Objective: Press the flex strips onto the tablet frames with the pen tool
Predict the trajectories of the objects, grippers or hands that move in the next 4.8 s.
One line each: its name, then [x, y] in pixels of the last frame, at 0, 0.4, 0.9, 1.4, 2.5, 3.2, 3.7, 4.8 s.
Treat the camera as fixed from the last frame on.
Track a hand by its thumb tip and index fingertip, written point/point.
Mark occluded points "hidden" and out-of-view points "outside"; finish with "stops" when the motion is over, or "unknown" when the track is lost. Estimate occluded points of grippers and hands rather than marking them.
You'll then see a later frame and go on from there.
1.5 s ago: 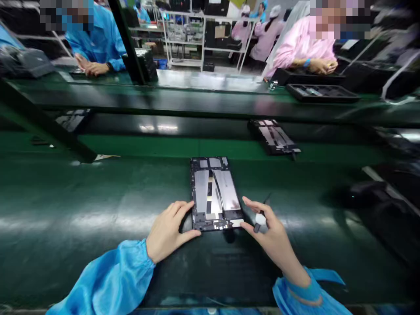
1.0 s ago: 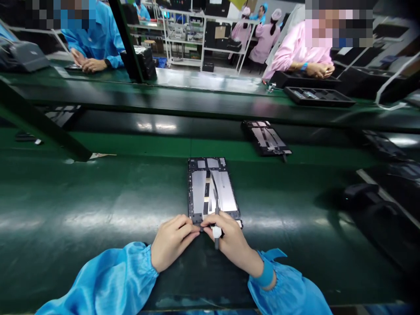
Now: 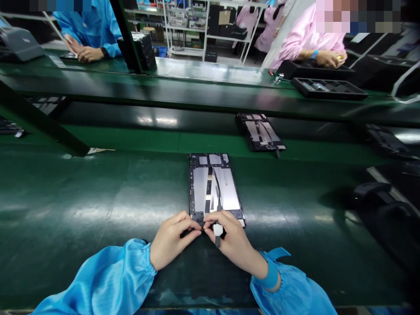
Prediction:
black tweezer-like pen tool with white label: [219, 229] [218, 228] [218, 229] [219, 227] [216, 224] [240, 234] [243, 235] [238, 238]
left hand: [198, 229]/[200, 230] [195, 230]/[199, 228] [191, 232]/[199, 226] [198, 229]/[201, 228] [184, 233]/[198, 226] [188, 236]/[202, 226] [186, 236]/[203, 227] [193, 273]/[201, 262]
right hand: [208, 227]/[204, 223] [211, 226]/[204, 219] [213, 227]/[204, 220] [214, 227]/[204, 217] [215, 227]/[204, 214] [226, 228]/[215, 217] [225, 228]/[220, 228] [218, 238]/[218, 241]

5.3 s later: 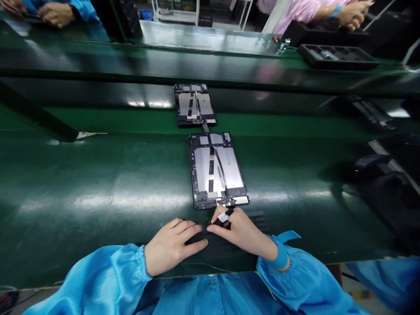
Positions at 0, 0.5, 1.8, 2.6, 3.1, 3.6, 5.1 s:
black tweezer-like pen tool with white label: [222, 217] [239, 201] [219, 178] [237, 181] [237, 183] [236, 185] [238, 179]
black tablet frame with silver panel: [195, 104] [195, 104] [195, 104] [195, 104] [195, 104] [195, 104] [122, 93]
left hand: [195, 243]/[207, 241] [195, 241]/[208, 239] [195, 214]/[200, 211] [193, 212]/[205, 207] [193, 213]/[204, 208] [192, 214]/[206, 206] [127, 98]/[117, 92]
right hand: [208, 226]/[212, 227] [219, 207]/[224, 211] [204, 191]/[211, 190] [219, 186]/[225, 189] [220, 190]/[225, 193] [218, 190]/[225, 194] [228, 175]/[217, 175]

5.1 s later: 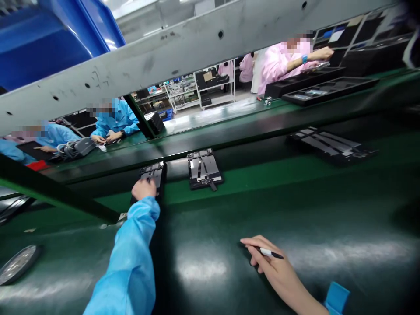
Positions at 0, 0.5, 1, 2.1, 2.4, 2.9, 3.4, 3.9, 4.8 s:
black tweezer-like pen tool with white label: [264, 251] [264, 242] [268, 238] [254, 294] [255, 305] [253, 307] [255, 307] [254, 305] [251, 309]
black tablet frame with silver panel: [152, 178] [176, 201] [220, 245] [238, 237] stops
right hand: [249, 247]/[240, 246] [249, 238]/[240, 235] [258, 231]/[251, 220] [239, 292]/[230, 272] [237, 291]/[228, 284] [238, 290]/[227, 283] [237, 293]/[227, 283] [237, 292]/[226, 280] [241, 295]/[224, 286]

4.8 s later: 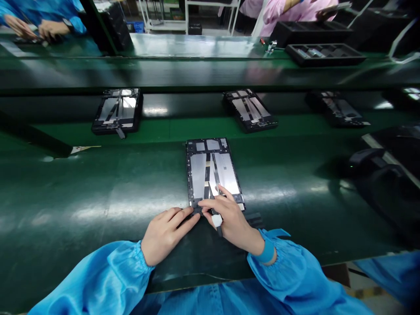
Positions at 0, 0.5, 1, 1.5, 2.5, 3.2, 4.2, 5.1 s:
black tweezer-like pen tool with white label: [217, 219] [232, 218] [234, 218] [238, 217] [232, 225] [232, 216] [215, 185] [219, 185]
left hand: [187, 223]/[199, 214] [188, 222]/[200, 213] [190, 222]/[201, 213] [189, 222]/[201, 213] [194, 258]/[206, 253] [193, 256]/[207, 253] [188, 222]/[195, 216] [186, 222]/[199, 215]
right hand: [209, 212]/[198, 207] [215, 212]/[206, 200] [216, 215]/[212, 212] [221, 212]/[218, 215] [213, 234]/[213, 232] [213, 225]/[219, 227] [199, 199]/[206, 199] [204, 195]/[210, 197]

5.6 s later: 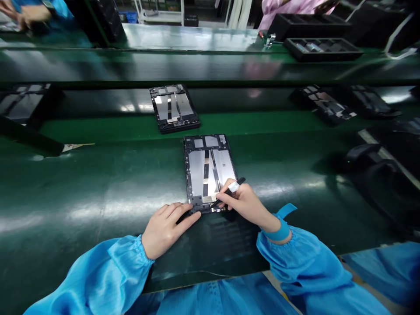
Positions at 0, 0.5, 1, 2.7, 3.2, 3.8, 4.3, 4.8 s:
black tweezer-like pen tool with white label: [232, 188] [231, 189] [232, 188] [236, 173] [246, 180] [237, 210] [221, 220] [216, 219]
black tablet frame with silver panel: [174, 107] [174, 107] [174, 107] hidden [201, 180] [209, 179] stops
right hand: [215, 194]/[219, 198] [212, 195]/[219, 199] [214, 193]/[220, 197] [227, 167]/[218, 161] [237, 176]/[230, 167] [229, 202]/[216, 190] [209, 218]/[199, 211] [216, 215]/[198, 207]

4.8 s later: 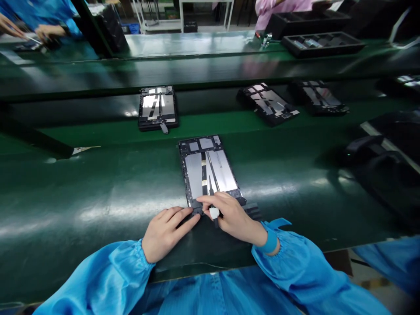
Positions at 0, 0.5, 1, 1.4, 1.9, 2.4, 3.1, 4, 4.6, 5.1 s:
black tweezer-like pen tool with white label: [214, 213] [225, 212] [230, 215] [242, 212] [232, 224] [224, 220] [230, 191] [211, 184] [212, 184] [229, 188]
left hand: [186, 222]/[199, 214] [189, 222]/[201, 213] [191, 221]/[202, 213] [190, 221]/[201, 213] [189, 221]/[199, 215] [194, 257]/[208, 252] [193, 243]/[204, 237] [190, 221]/[197, 215] [186, 223]/[200, 215] [185, 221]/[199, 215]
right hand: [214, 210]/[195, 201] [215, 207]/[203, 197] [217, 214]/[214, 213] [228, 210]/[223, 210] [218, 223]/[211, 220] [210, 230]/[212, 233] [211, 205]/[218, 206] [198, 200]/[204, 199] [199, 198]/[205, 198] [215, 196]/[219, 201]

